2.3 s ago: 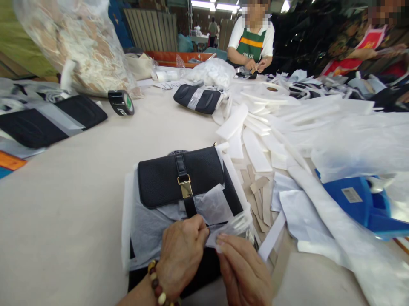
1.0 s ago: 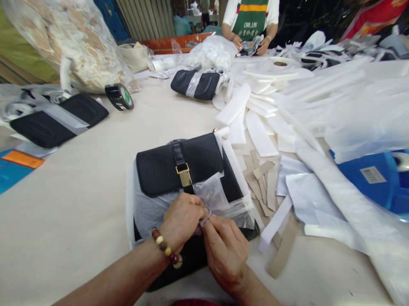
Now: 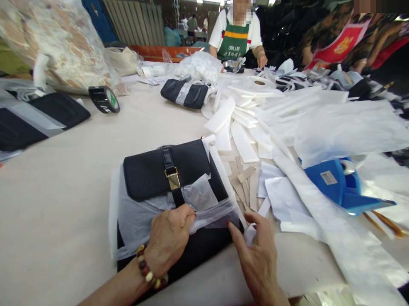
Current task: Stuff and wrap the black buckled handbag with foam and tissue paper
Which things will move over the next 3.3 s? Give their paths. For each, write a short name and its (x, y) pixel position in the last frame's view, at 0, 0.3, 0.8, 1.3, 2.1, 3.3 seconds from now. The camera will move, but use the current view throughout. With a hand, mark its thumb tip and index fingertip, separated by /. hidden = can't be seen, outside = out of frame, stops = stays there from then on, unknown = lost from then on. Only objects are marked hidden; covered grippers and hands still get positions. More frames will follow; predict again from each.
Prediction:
translucent white tissue paper strip: (206, 218) (206, 218) (205, 218) (204, 216) (194, 222) (186, 225)
left hand: (189, 216)/(191, 226) (188, 216)/(191, 227) (188, 218)/(190, 231) (188, 217)/(189, 229) (188, 215)/(190, 228) (208, 255)/(207, 233)
right hand: (234, 225)/(242, 217) (234, 217)/(235, 223) (230, 213)/(235, 209) (230, 201)/(235, 201) (199, 215)/(193, 218) (199, 213)/(202, 221)

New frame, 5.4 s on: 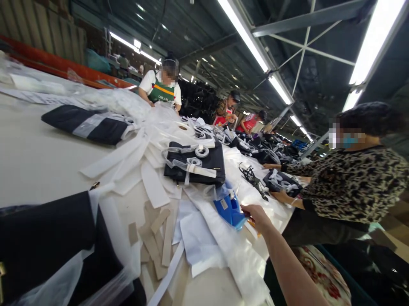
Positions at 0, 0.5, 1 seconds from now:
right hand: (240, 201)/(239, 203) (253, 226)/(251, 232) (238, 243)/(241, 242)

